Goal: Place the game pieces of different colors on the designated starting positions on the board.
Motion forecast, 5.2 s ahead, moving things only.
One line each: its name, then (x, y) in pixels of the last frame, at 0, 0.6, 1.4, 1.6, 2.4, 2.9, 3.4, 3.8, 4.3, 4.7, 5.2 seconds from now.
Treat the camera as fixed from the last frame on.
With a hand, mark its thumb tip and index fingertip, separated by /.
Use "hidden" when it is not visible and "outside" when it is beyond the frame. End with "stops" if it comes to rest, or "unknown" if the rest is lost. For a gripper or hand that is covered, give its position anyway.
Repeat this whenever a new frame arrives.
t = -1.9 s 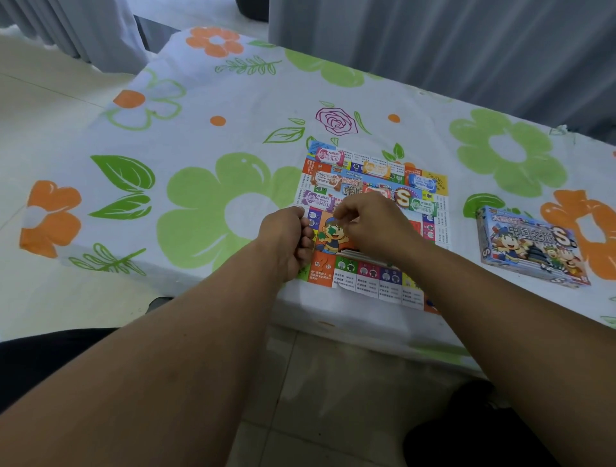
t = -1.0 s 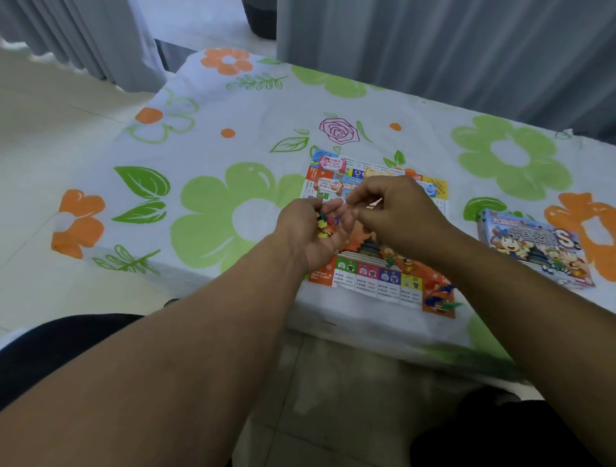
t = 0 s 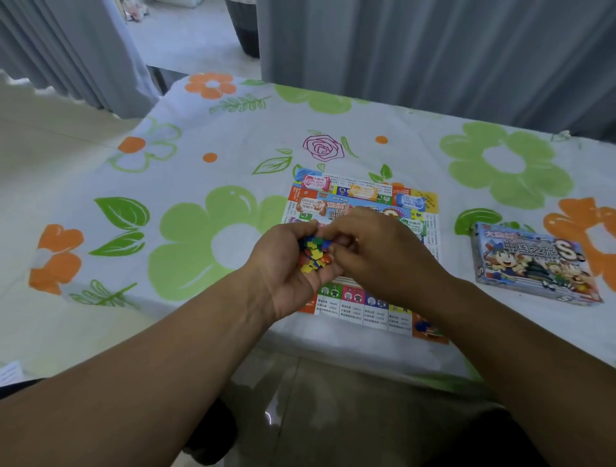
handful of small colorful game tokens: (314, 255) (296, 273) (266, 245) (267, 245) (295, 263) (304, 264) (293, 263) (291, 263) (296, 265) (290, 264) (265, 269)
small blue game token: hidden (314, 255) (342, 277) (338, 284) hidden hidden (337, 283) stops
left hand: (320, 229)/(340, 236) (306, 251)/(329, 258) (271, 223)/(293, 225) (272, 224)/(293, 227) (306, 243)/(325, 246) (313, 247)/(330, 251) (299, 249)/(319, 252) (295, 248)/(318, 252) (302, 244)/(321, 250) (294, 245)/(316, 254) (270, 256)/(289, 254)
right hand: (332, 243)/(318, 236) (318, 259)/(318, 257) (346, 275)/(349, 283) (339, 280)/(343, 291) (313, 259)/(304, 244) (324, 252)/(322, 253) (343, 260)/(342, 265) (338, 240)/(332, 239) (312, 256)/(301, 247) (312, 239)/(310, 241) (321, 253)/(314, 253)

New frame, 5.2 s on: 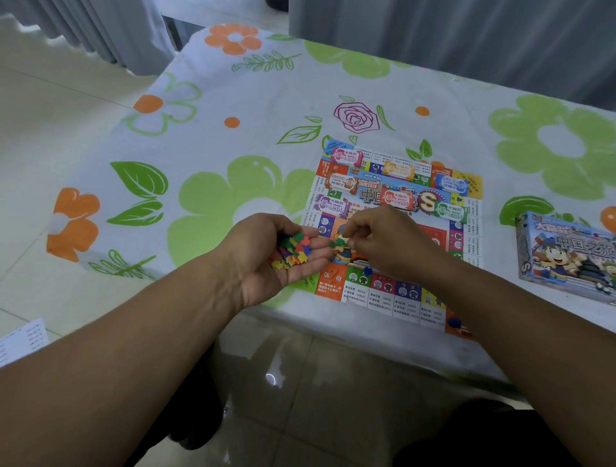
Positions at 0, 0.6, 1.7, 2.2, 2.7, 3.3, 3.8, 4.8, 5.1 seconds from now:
handful of small colorful game tokens: (292, 250) (304, 250) (288, 244) (308, 245) (316, 246) (296, 245) (284, 238) (290, 236) (295, 237)
small green game token: (340, 242) hidden (330, 253) stops
small blue game token: hidden hidden hidden hidden hidden hidden hidden (379, 235) (375, 265)
small yellow game token: hidden hidden hidden hidden hidden hidden hidden (387, 240) (371, 247)
left hand: (298, 237)/(319, 236) (314, 230)/(331, 231) (291, 221)/(313, 229) (314, 220)/(337, 232) (325, 224)/(341, 237) (297, 221)/(322, 230) (289, 212)/(312, 220) (297, 211)/(324, 222) (302, 212)/(327, 222)
right hand: (351, 236)/(343, 235) (318, 243)/(312, 232) (349, 232)/(343, 235) (335, 230)/(335, 227) (333, 254)/(326, 246) (347, 239)/(344, 241) (370, 225)/(369, 229) (380, 233)/(375, 234) (375, 255)/(378, 262)

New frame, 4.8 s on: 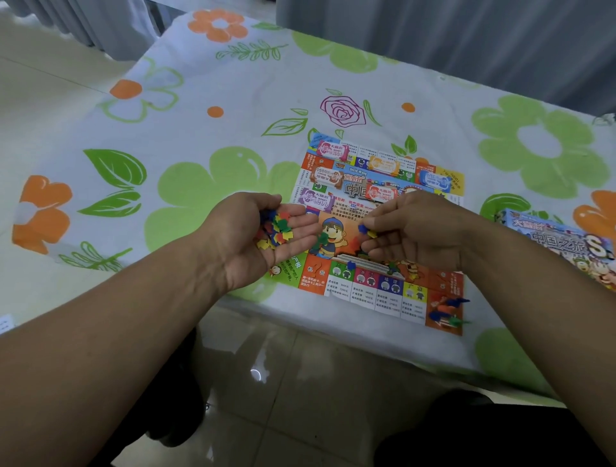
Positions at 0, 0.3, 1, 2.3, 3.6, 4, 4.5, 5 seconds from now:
handful of small colorful game tokens: (273, 229) (279, 230) (268, 233) (287, 242) (259, 227) (263, 227) stops
small blue game token: (363, 229) (359, 259) hidden hidden hidden (359, 269) stops
small yellow game token: (372, 234) (356, 241) (319, 256) hidden (315, 260) stops
left hand: (281, 204)/(308, 215) (286, 204)/(311, 215) (275, 206)/(300, 217) (301, 216)/(314, 221) (265, 204)/(291, 212) (267, 202)/(292, 211) (273, 203)/(298, 214) (273, 201)/(298, 212)
right hand: (365, 227)/(359, 228) (360, 249)/(362, 256) (329, 243)/(313, 249) (302, 253)/(301, 248) (318, 252)/(320, 259) (345, 221)/(346, 226) (365, 234)/(364, 240) (346, 223)/(347, 226)

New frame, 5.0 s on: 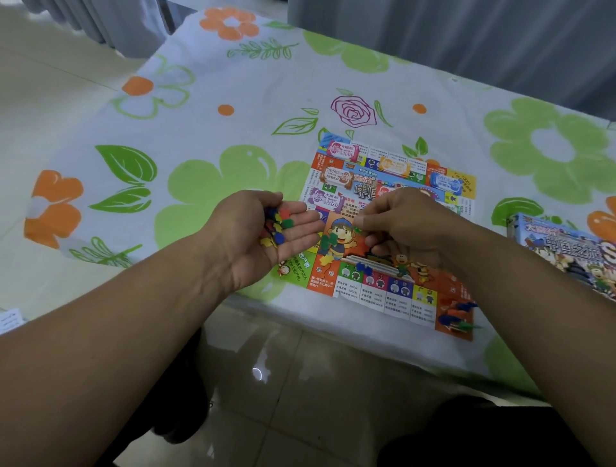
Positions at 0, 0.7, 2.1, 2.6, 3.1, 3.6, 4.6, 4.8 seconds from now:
handful of small colorful game tokens: (276, 225) (272, 226) (296, 230) (302, 235) (285, 233) (274, 226) (295, 233) (301, 235)
left hand: (282, 201)/(308, 212) (280, 200)/(304, 212) (306, 203)/(334, 215) (316, 212)/(337, 223) (297, 210)/(321, 222) (284, 202)/(309, 211) (310, 208)/(332, 223) (314, 208)/(340, 226)
right hand: (355, 224)/(356, 227) (332, 236)/(335, 242) (323, 222)/(310, 202) (326, 226)/(319, 224) (351, 225)/(354, 226) (338, 238)/(344, 243) (368, 218)/(362, 223) (343, 211)/(336, 210)

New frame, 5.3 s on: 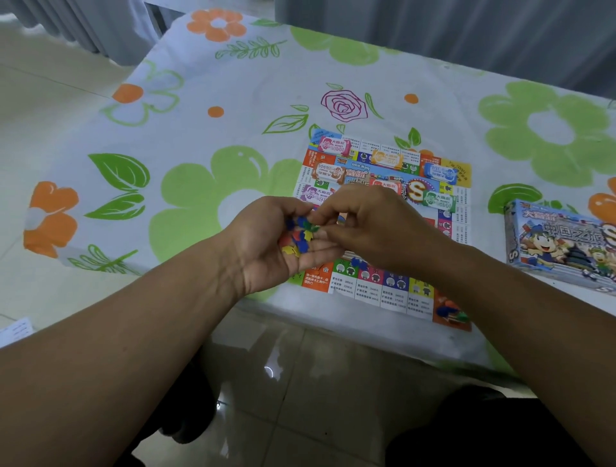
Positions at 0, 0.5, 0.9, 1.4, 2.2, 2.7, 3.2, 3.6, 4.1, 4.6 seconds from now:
handful of small colorful game tokens: (298, 236) (264, 229) (263, 229) (265, 229) (289, 236) (286, 235) (263, 226) (264, 227) (289, 240) (297, 242)
small yellow game token: hidden hidden hidden hidden hidden (312, 224) (324, 261) (324, 261) hidden hidden
left hand: (312, 215)/(333, 221) (275, 213)/(303, 212) (274, 218)/(300, 212) (277, 215)/(303, 210) (303, 211)/(322, 217) (299, 211)/(325, 224) (272, 200)/(298, 210) (275, 199)/(301, 210) (298, 194)/(327, 220) (312, 198)/(334, 221)
right hand: (321, 229)/(313, 221) (334, 228)/(339, 231) (329, 230)/(334, 232) (322, 244)/(324, 256) (300, 238)/(299, 220) (316, 226)/(314, 222) (323, 250)/(326, 250) (330, 225)/(320, 227) (307, 232)/(287, 213) (316, 234)/(313, 226)

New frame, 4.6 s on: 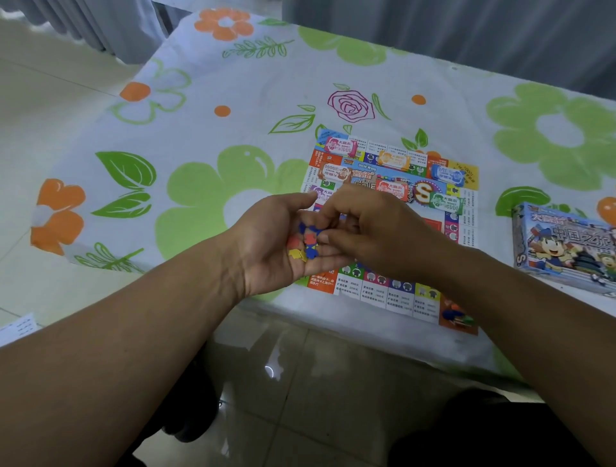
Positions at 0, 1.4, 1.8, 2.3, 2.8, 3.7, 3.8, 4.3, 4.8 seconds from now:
handful of small colorful game tokens: (304, 243) (303, 240) (310, 233) (320, 240) (326, 226) (301, 220) (298, 219) (289, 220) (292, 219)
small red game token: hidden hidden hidden hidden (338, 202) (366, 236) (366, 236) hidden hidden
small yellow game token: (295, 254) (297, 249) (305, 244) (322, 238) (342, 220) (335, 249) (335, 251) (332, 263) (330, 262)
left hand: (320, 199)/(342, 222) (317, 202)/(346, 225) (321, 187)/(357, 210) (330, 173)/(364, 214) (320, 176)/(368, 206) (293, 178)/(332, 205) (290, 178)/(328, 202) (279, 176)/(318, 204) (286, 183)/(323, 201)
right hand: (324, 234)/(321, 227) (361, 264)/(365, 260) (350, 222)/(340, 212) (324, 242)/(321, 238) (339, 207)/(337, 201) (371, 228)/(366, 220) (372, 226)/(366, 219) (333, 250)/(331, 252) (333, 248)/(331, 245)

